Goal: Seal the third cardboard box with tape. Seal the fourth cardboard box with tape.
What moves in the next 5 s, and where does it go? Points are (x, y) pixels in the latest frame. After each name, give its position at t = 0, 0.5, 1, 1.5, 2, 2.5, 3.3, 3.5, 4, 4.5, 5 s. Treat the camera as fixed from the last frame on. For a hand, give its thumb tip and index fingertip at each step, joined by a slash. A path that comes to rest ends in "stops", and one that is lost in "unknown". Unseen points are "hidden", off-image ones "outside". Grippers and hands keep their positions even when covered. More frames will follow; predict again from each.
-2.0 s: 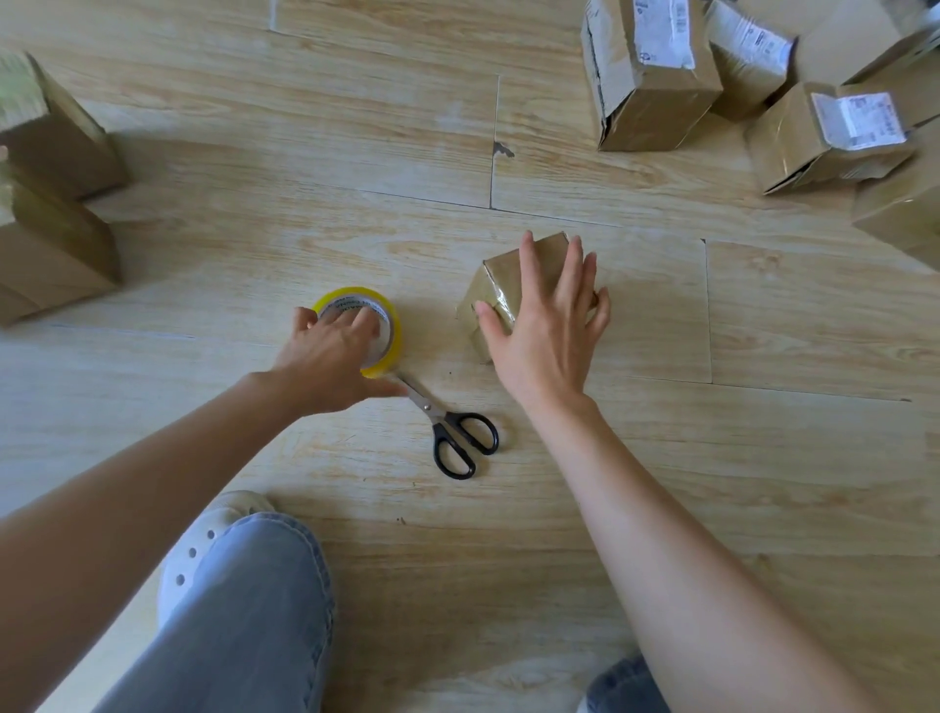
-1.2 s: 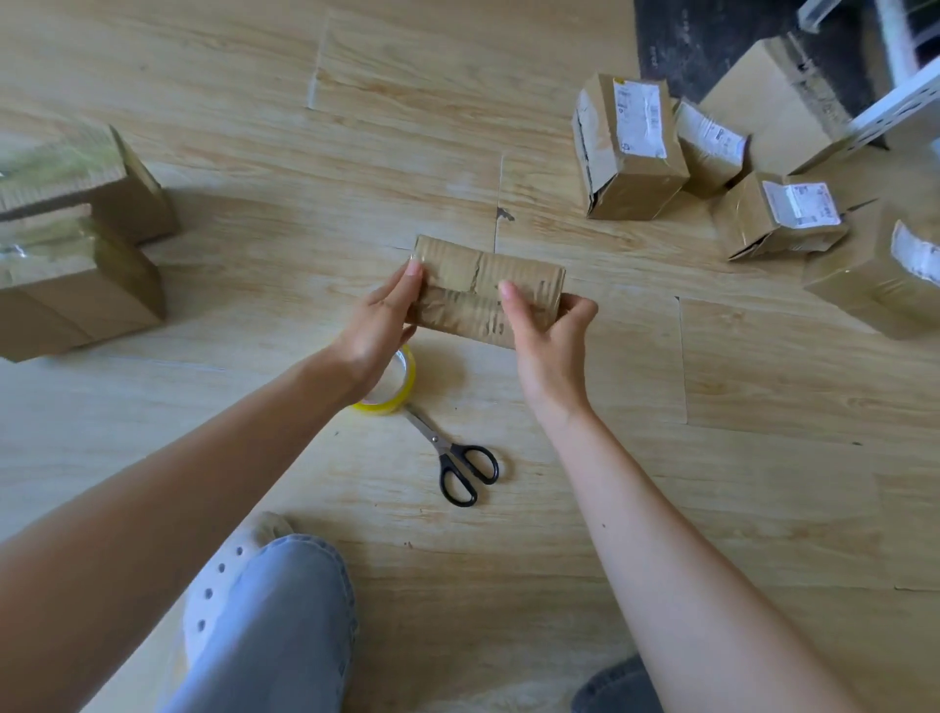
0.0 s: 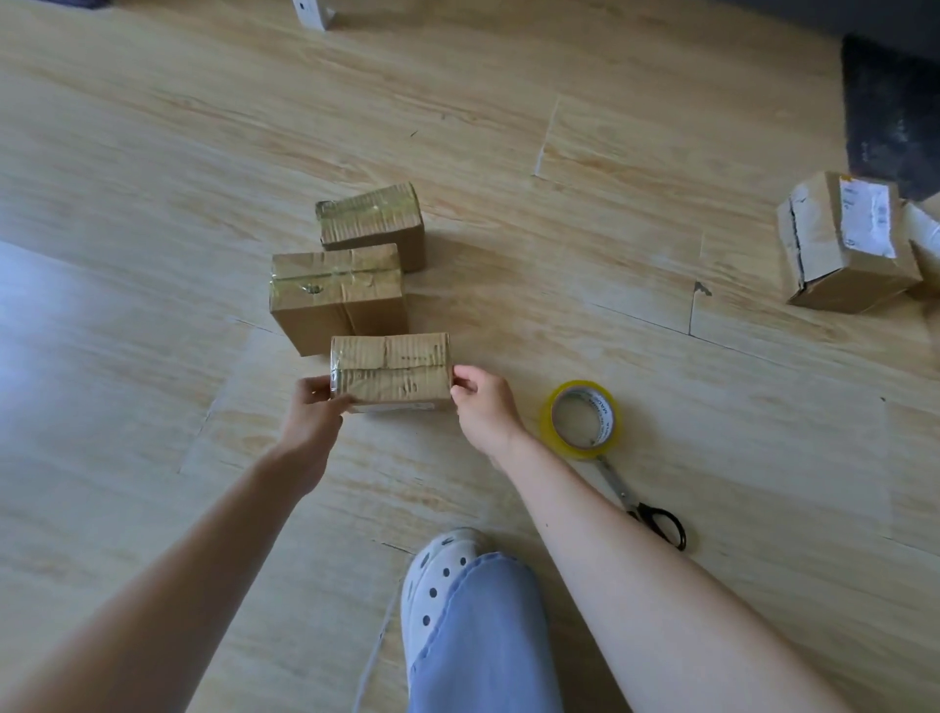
cardboard box with label and torn flaps: (848, 241) (848, 241) (848, 241) (848, 241) (848, 241) (848, 241) outside outside outside outside (833, 418)
left hand: (352, 398)/(343, 384) (369, 368)/(351, 332) (693, 274)/(690, 243) outside outside (873, 164)/(856, 149) outside outside outside outside (798, 354)/(770, 340)
right hand: (458, 385)/(453, 368) (489, 381)/(490, 355) (761, 331)/(749, 309) outside outside (939, 260)/(908, 280) outside outside outside outside (919, 425)/(918, 416)

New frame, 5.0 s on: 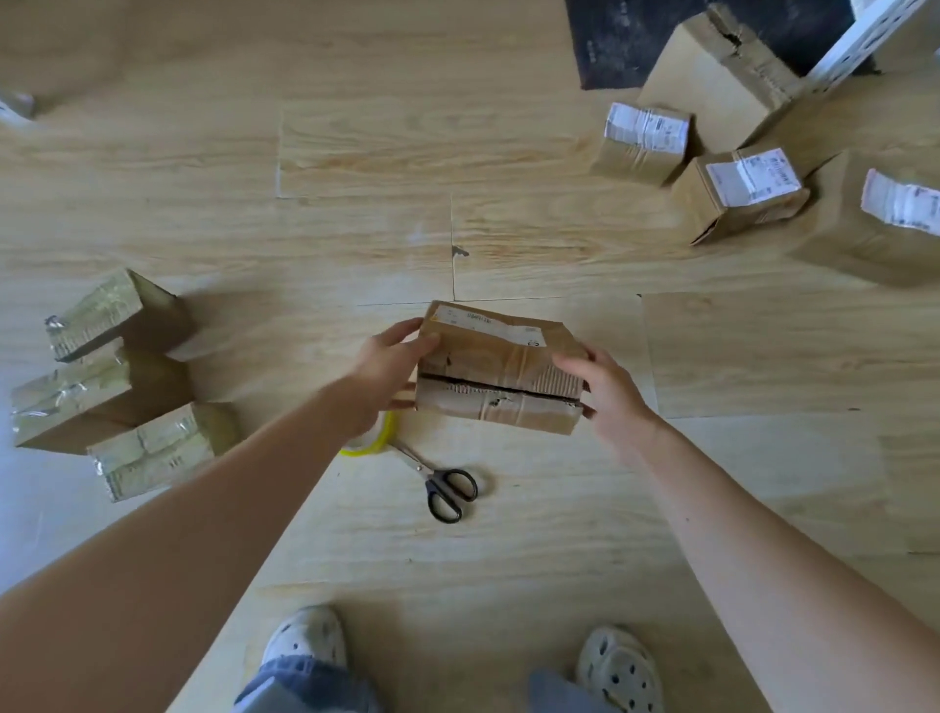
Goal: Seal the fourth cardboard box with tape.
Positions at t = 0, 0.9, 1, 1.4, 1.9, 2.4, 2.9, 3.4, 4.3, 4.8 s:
cardboard box with label and torn flaps: (499, 368) (494, 369) (499, 367) (502, 394) (482, 412) (487, 400) (472, 417) stops
yellow tape roll: (369, 434) (369, 434) (369, 434) (369, 434) (369, 434) (369, 434) (358, 416) (328, 414) (348, 453) (353, 424)
left hand: (433, 333)/(431, 320) (423, 331)/(427, 318) (425, 330)/(428, 315) (433, 361)/(445, 353) (412, 369)/(430, 394) (407, 377)/(426, 381) (373, 458)/(370, 433) (340, 446)/(326, 448) (364, 439)/(336, 456) (386, 414)/(345, 421)
right hand: (549, 355)/(556, 345) (537, 371)/(557, 353) (544, 370)/(561, 348) (549, 418)/(563, 367) (531, 433)/(538, 380) (519, 417)/(561, 368) (441, 464)/(427, 449) (359, 425)/(371, 413) (415, 392)/(416, 399) (541, 388)/(539, 393)

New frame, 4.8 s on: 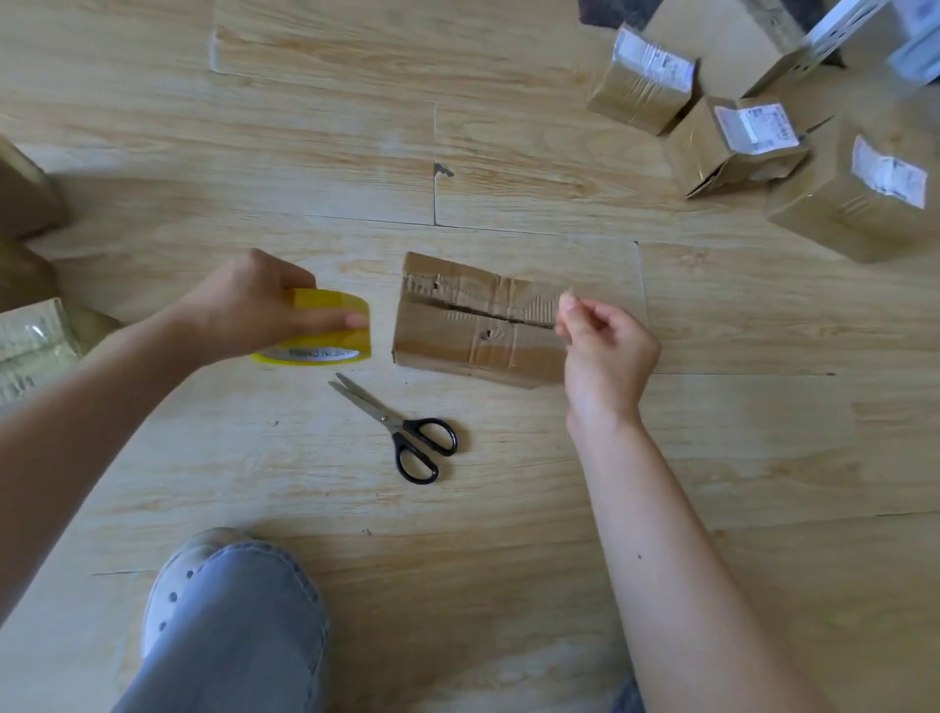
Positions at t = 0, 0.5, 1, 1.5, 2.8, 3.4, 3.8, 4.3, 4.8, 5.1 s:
yellow tape roll: (314, 328) (302, 284) (314, 280) (319, 296) (324, 313) (322, 311) (326, 315) (328, 319) (333, 330) (325, 330)
left hand: (362, 318)/(300, 328) (368, 281)/(304, 291) (398, 275)/(335, 279) (391, 290)/(341, 292) (369, 287)/(336, 300) (390, 302)/(331, 296) (391, 306)/(334, 299) (395, 305)/(337, 305) (366, 307)/(339, 325) (345, 311)/(362, 286)
right hand: (566, 298)/(567, 301) (612, 311)/(614, 317) (610, 325)/(611, 330) (593, 331)/(593, 336) (381, 332)/(407, 266) (445, 347)/(478, 285) (510, 353)/(565, 302) (542, 337)/(543, 330) (381, 290)/(390, 244) (387, 293)/(396, 265)

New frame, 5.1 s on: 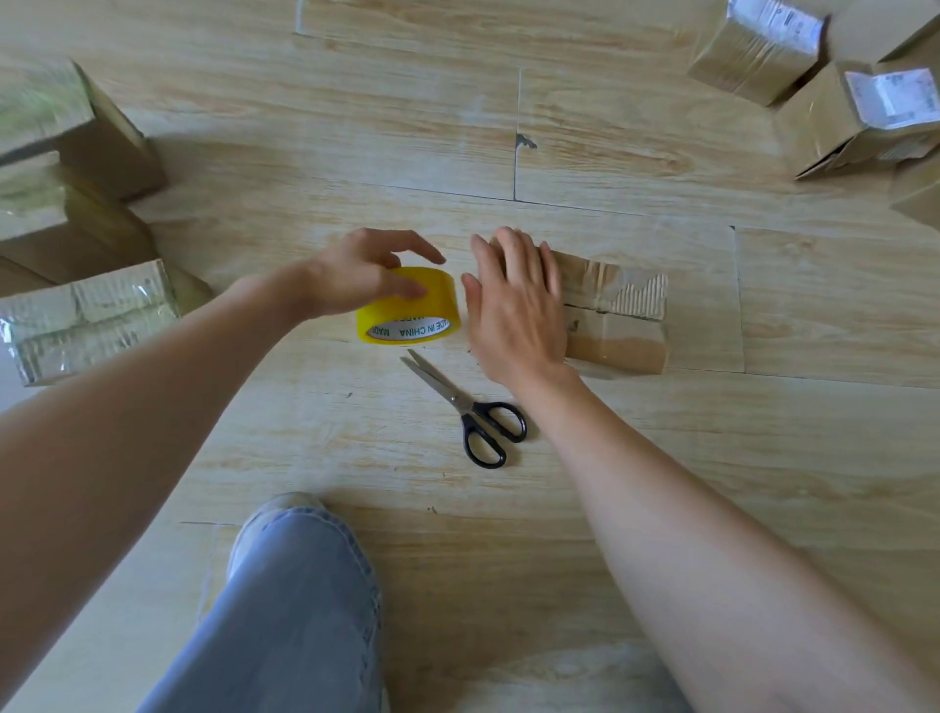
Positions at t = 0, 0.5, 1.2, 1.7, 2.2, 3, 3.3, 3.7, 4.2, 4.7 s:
yellow tape roll: (407, 306) (373, 310) (366, 308) (370, 316) (380, 316) (380, 326) (378, 329) (341, 325) (353, 330) (354, 332)
black-handled scissors: (468, 407) (468, 407) (477, 413) (460, 378) (467, 374) (465, 392) (460, 395) (475, 425) stops
left hand: (429, 288)/(447, 263) (422, 311)/(419, 291) (416, 298)/(417, 292) (425, 300)/(419, 301) (503, 269)/(419, 304) (491, 266)/(407, 317) (467, 261)/(407, 312) (405, 286)/(386, 303) (391, 287)/(408, 306) (389, 285)/(397, 297)
right hand: (472, 271)/(480, 242) (464, 284)/(473, 234) (484, 437)/(505, 422) (425, 380)/(443, 412) (432, 372)/(469, 415) (437, 397)/(480, 425) (429, 405)/(474, 433) (462, 437)/(495, 448) (485, 437)/(498, 426) (476, 361)/(486, 351)

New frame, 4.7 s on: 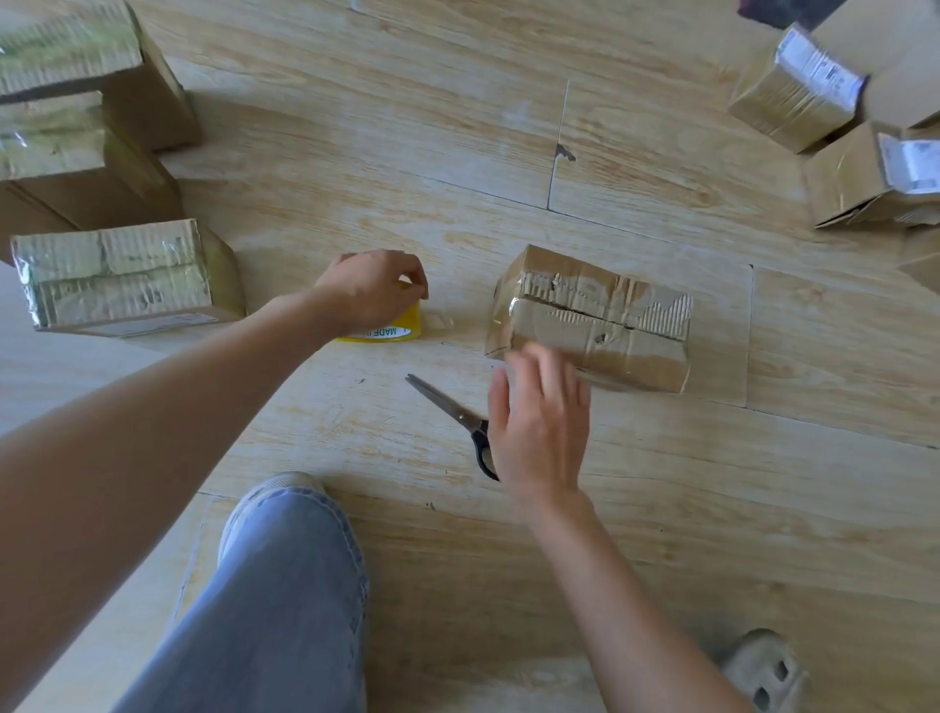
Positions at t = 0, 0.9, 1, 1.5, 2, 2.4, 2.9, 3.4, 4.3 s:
yellow tape roll: (378, 319) (380, 320) (381, 320) (422, 327) (459, 337) (449, 320) (451, 311) (434, 301) (447, 312)
left hand: (420, 277)/(425, 289) (406, 284)/(410, 292) (406, 286)/(410, 292) (424, 351)/(409, 326) (490, 348)/(432, 334) (486, 307)/(427, 317) (517, 321)/(445, 304) (491, 316)/(416, 297) (516, 325)/(444, 297)
right hand: (503, 365)/(511, 356) (429, 302)/(446, 283) (437, 314)/(432, 314) (500, 288)/(499, 307) (587, 330)/(589, 353) (677, 344)/(675, 358) (695, 355)/(688, 370) (706, 355)/(700, 372) (692, 361)/(683, 369)

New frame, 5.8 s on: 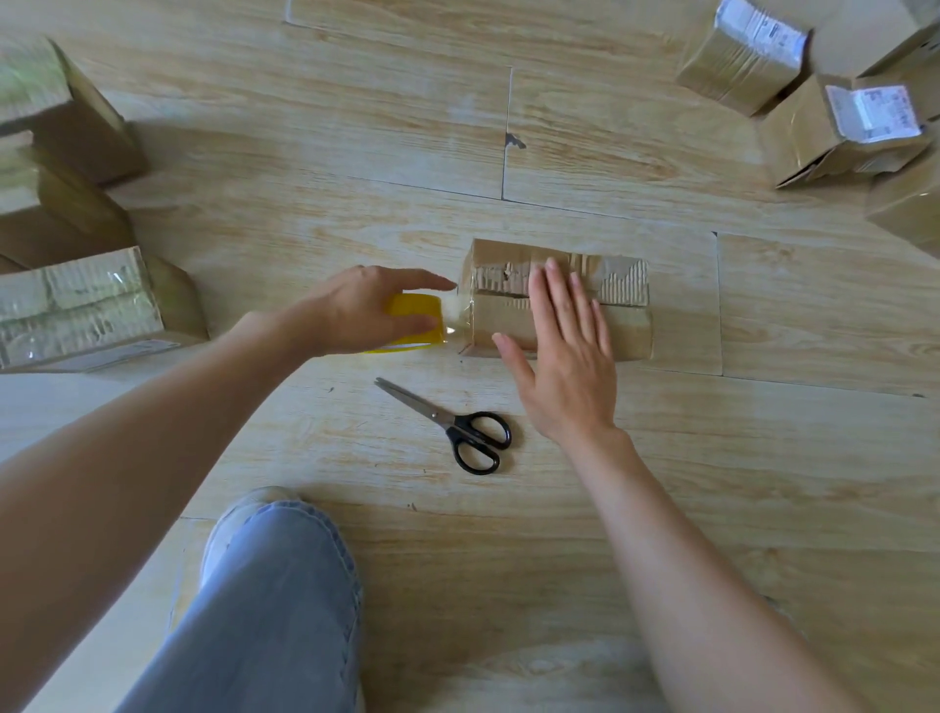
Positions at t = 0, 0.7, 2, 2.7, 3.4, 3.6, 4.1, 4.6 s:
yellow tape roll: (402, 322) (399, 326) (398, 328) (410, 283) (407, 309) (401, 309) (395, 311) (369, 321)
black-handled scissors: (451, 423) (451, 423) (458, 381) (449, 425) (435, 423) stops
left hand: (438, 317)/(450, 284) (436, 324)/(442, 300) (434, 312)/(439, 298) (481, 292)/(421, 283) (401, 282)/(423, 291) (396, 284)/(419, 289) (397, 287)/(417, 295) (389, 324)/(406, 287)
right hand: (500, 330)/(539, 267) (486, 378)/(502, 339) (430, 387)/(455, 418) (442, 442)/(482, 429) (475, 306)/(506, 258) (475, 299)/(505, 249) (440, 315)/(462, 256) (409, 294)/(405, 305)

